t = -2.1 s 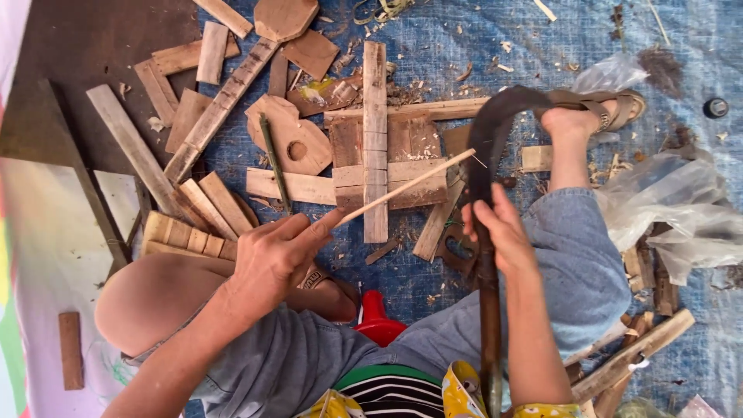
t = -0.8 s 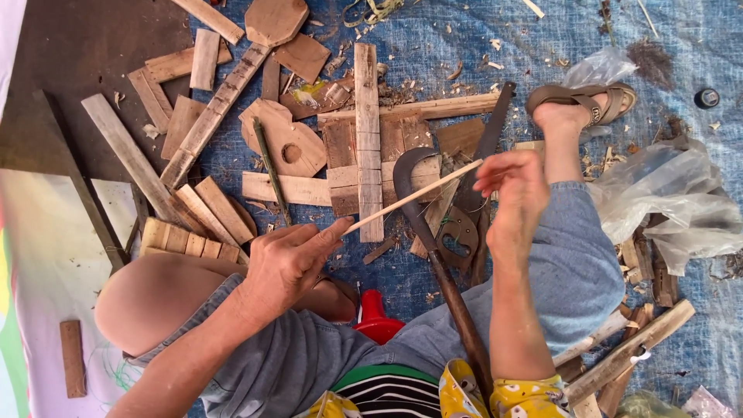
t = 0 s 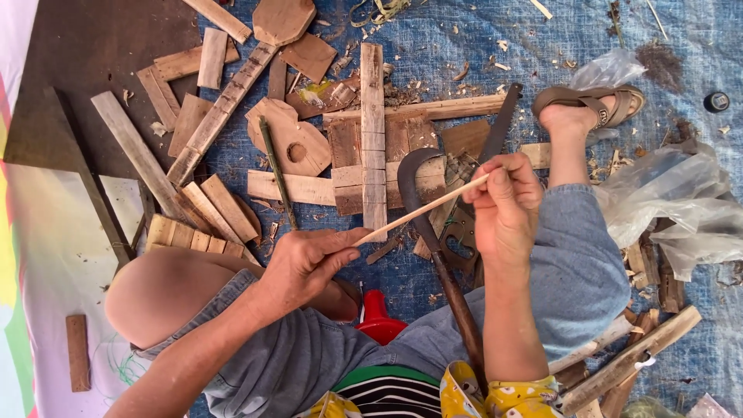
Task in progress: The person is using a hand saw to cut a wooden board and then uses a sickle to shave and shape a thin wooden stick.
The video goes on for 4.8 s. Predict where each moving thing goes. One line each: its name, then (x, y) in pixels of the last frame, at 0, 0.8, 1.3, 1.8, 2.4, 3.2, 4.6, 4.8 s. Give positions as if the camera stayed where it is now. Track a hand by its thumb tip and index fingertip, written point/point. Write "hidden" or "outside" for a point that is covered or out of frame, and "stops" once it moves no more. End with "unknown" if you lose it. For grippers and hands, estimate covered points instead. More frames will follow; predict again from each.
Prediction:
curved sickle with long handle: (437, 253) (437, 253) (437, 253) (437, 253) (437, 253) (437, 253) (435, 241) (451, 241)
thin wooden stick: (416, 212) (423, 206) (427, 214) (369, 275) (297, 227) (342, 211) (361, 174) (350, 151)
left hand: (357, 250)/(371, 226) (367, 249)/(380, 230) (371, 258)/(386, 246) (396, 232)/(401, 211) (253, 150)/(261, 133) (293, 153)/(292, 129) (330, 235)/(342, 210) (318, 221)/(334, 197)
right hand: (499, 172)/(486, 157) (488, 165)/(480, 175) (488, 172)/(481, 185) (410, 211)/(408, 226) (493, 194)/(488, 201) (397, 282)/(378, 294) (424, 215)/(423, 213) (445, 223)/(434, 221)

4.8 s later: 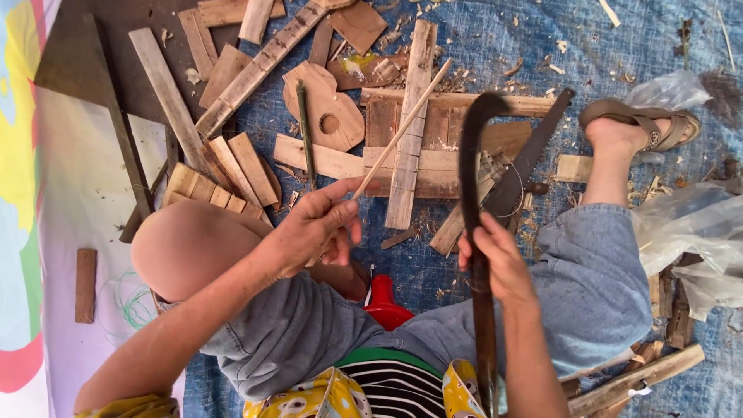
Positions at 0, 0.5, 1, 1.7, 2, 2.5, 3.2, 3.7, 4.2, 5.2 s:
curved sickle with long handle: (477, 244) (428, 271) (440, 265) (456, 254) (468, 247) (461, 242) stops
thin wooden stick: (397, 137) (438, 176) (411, 195) (415, 196) (428, 214) (439, 219) (427, 248) (469, 211) (447, 216) (404, 80)
left hand: (354, 203)/(372, 182) (369, 226)/(390, 220) (349, 234)/(372, 215) (344, 239)/(364, 212) (352, 255)/(370, 235) (360, 259)/(381, 235) (400, 277)/(416, 261) (467, 220)/(464, 213) (364, 125)/(364, 135) (418, 161)/(433, 164)
right hand: (473, 225)/(461, 221) (427, 267)/(408, 271) (438, 255)/(420, 254) (454, 238)/(439, 239) (465, 205)/(464, 200) (526, 179)/(502, 168) (527, 183)/(505, 185) (505, 194)/(488, 193) (584, 195)/(563, 193) (435, 219)/(438, 212)

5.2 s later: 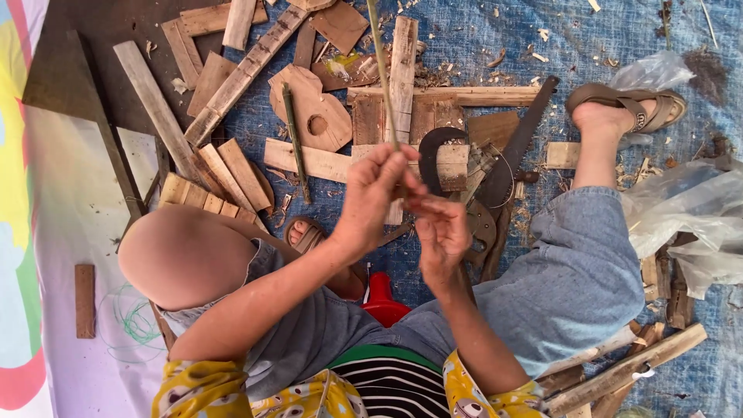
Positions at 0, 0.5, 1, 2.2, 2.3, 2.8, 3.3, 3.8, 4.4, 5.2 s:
curved sickle with long handle: (439, 195) (453, 234) (432, 253) (475, 241) (435, 256) (532, 244) (440, 257) (481, 237) (521, 240) (466, 245)
thin wooden stick: (382, 70) (410, 80) (440, 153) (410, 195) (419, 195) (403, 174) (432, 193) (414, 201) (415, 168) (422, 197)
left hand: (401, 153)/(417, 154) (360, 162)/(381, 152) (371, 202)/(390, 203) (333, 245)/(352, 237) (341, 237)/(363, 233) (325, 225)/(353, 221) (349, 237)/(378, 234) (331, 248)/(363, 246) (339, 226)/(353, 235) (353, 247)/(378, 226)
right hand: (421, 211)/(424, 204) (448, 209)/(439, 210) (435, 240)/(419, 253) (478, 225)/(456, 234) (442, 252)/(415, 247) (544, 237)/(521, 252) (446, 251)/(432, 266) (486, 221)/(467, 237) (531, 232)/(508, 250) (470, 230)/(457, 247)

